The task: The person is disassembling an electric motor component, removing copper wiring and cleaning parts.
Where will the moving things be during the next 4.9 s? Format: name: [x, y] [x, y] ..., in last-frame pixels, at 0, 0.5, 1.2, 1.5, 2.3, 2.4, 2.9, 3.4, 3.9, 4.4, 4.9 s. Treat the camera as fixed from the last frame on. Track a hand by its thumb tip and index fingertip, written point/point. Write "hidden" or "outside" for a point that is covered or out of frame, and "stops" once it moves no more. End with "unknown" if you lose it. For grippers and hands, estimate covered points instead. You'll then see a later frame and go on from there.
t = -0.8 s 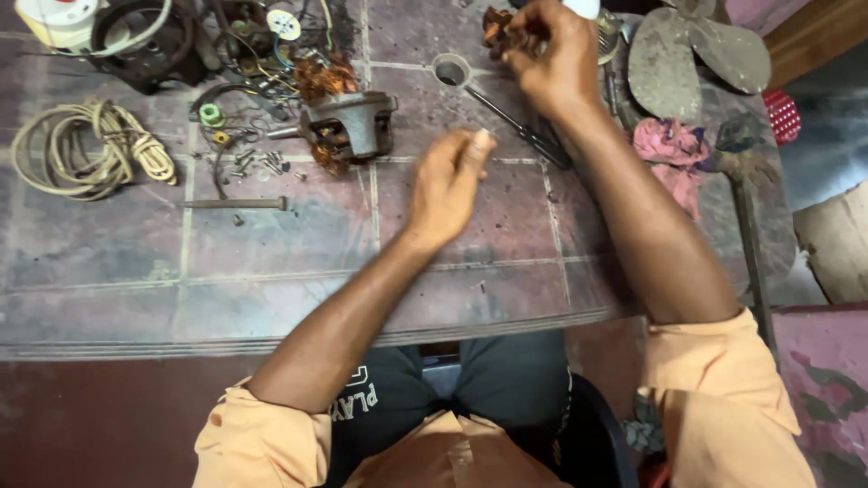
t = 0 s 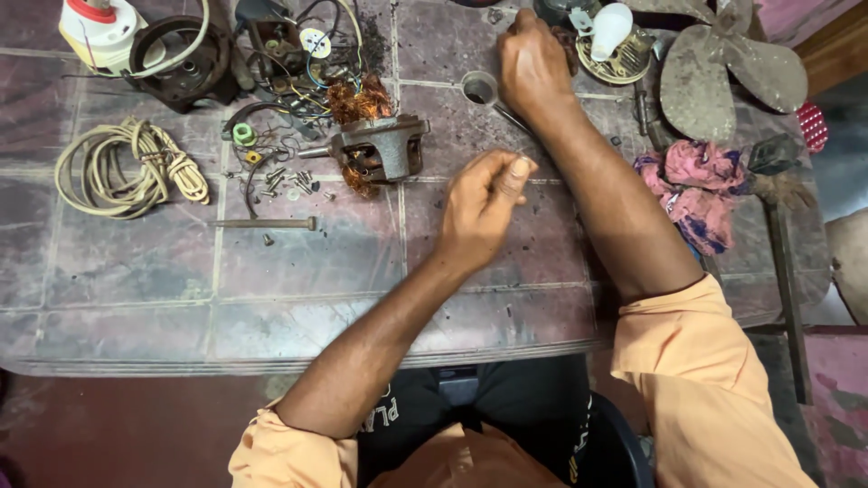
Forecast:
pink rag: [694, 190] [694, 190] [694, 190] [694, 190] [677, 193] [683, 195] [749, 202] [532, 241] [566, 314] [468, 220] [435, 280]
left hand: [523, 164]/[531, 170] [461, 149]/[487, 150] [471, 160]/[495, 155] [459, 155]/[485, 147] [497, 165]/[502, 161] [499, 167]/[502, 163] [478, 160]/[487, 155] [447, 170]/[481, 147] [427, 172]/[466, 155] [398, 159]/[436, 150] [380, 157]/[439, 136]
right hand: [509, 48]/[510, 46] [595, 145]/[588, 137] [581, 253]/[573, 224] [578, 211]/[565, 202] [689, 233]/[696, 178] [702, 242]/[700, 190] [786, 214]/[812, 208] [555, 260]/[550, 248] [596, 333]/[597, 321] [492, 253]/[483, 230] [453, 303]/[441, 286]

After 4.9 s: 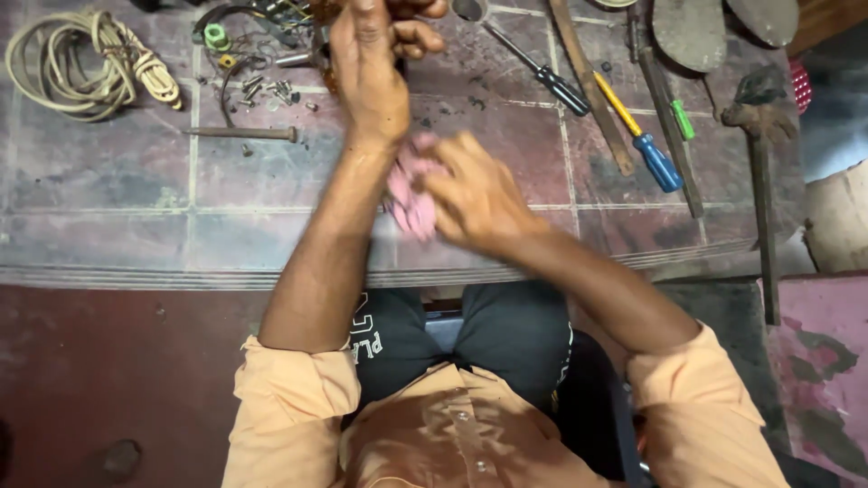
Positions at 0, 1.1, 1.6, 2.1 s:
pink rag: [414, 190] [543, 129] [423, 56] [480, 139]
grey electric motor with copper windings: [325, 52] [355, 33] outside outside
left hand: [353, 3]/[419, 0] [374, 26]/outside outside outside
right hand: [432, 201]/[420, 179] [562, 144]/[546, 116] [441, 60]/[432, 37] [495, 157]/[491, 127]

